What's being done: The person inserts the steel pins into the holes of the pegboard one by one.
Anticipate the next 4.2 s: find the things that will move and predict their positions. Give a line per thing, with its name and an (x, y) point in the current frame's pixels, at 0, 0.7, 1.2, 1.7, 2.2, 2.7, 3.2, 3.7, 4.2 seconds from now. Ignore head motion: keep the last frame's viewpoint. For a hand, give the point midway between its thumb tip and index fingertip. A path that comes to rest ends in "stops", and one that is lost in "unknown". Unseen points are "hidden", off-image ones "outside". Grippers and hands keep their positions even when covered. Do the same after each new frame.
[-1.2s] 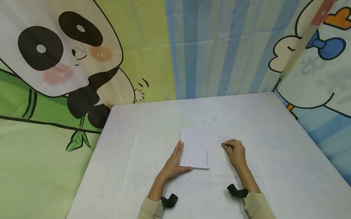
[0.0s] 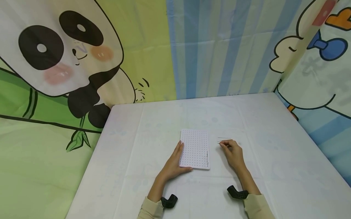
thin steel pin: (222, 144) (213, 147) (208, 151) stops
right hand: (220, 144) (215, 145) (209, 151) (208, 151) (206, 152) (206, 152) (210, 148) (224, 140) (223, 142)

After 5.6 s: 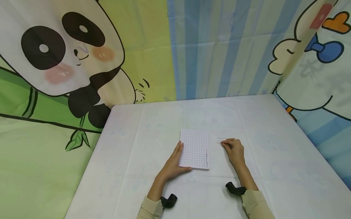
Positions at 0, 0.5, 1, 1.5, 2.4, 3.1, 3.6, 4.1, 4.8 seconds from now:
thin steel pin: (223, 144) (223, 144) (223, 144) (222, 141) (208, 149) stops
right hand: (221, 144) (221, 144) (222, 144) (222, 141) (209, 148) (206, 150) (206, 150) (211, 146) (219, 140)

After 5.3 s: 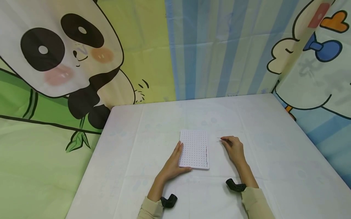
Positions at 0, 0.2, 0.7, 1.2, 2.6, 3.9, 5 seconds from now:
thin steel pin: (222, 141) (222, 141) (222, 141) (221, 142) (212, 141) (206, 148) (206, 149)
right hand: (221, 140) (221, 140) (221, 141) (221, 142) (211, 139) (205, 147) (206, 148)

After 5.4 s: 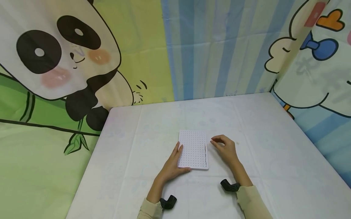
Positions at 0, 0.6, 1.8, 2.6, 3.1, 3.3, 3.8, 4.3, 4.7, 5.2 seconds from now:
thin steel pin: (222, 138) (222, 138) (221, 138) (222, 138) (216, 135) (214, 136) (206, 144) stops
right hand: (211, 141) (222, 138) (221, 140) (222, 139) (217, 136) (214, 136) (207, 141) (205, 144) stops

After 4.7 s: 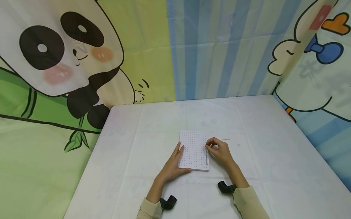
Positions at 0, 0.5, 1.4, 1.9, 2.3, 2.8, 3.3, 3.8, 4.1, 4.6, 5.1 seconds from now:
thin steel pin: (224, 139) (224, 139) (224, 139) (224, 139) (224, 139) (222, 139) (222, 140) (222, 140) (222, 140) (222, 135) (213, 137)
right hand: (206, 146) (206, 146) (209, 143) (221, 135) (222, 136) (221, 139) (221, 140) (221, 139) (222, 139) (223, 135) (214, 136)

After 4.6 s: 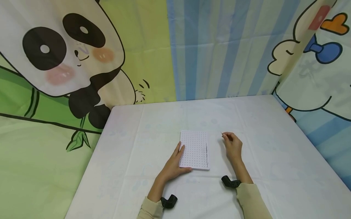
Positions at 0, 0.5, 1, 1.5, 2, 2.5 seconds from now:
thin steel pin: (222, 134) (214, 136) (207, 143) stops
right hand: (223, 135) (214, 136) (208, 141) (206, 142) stops

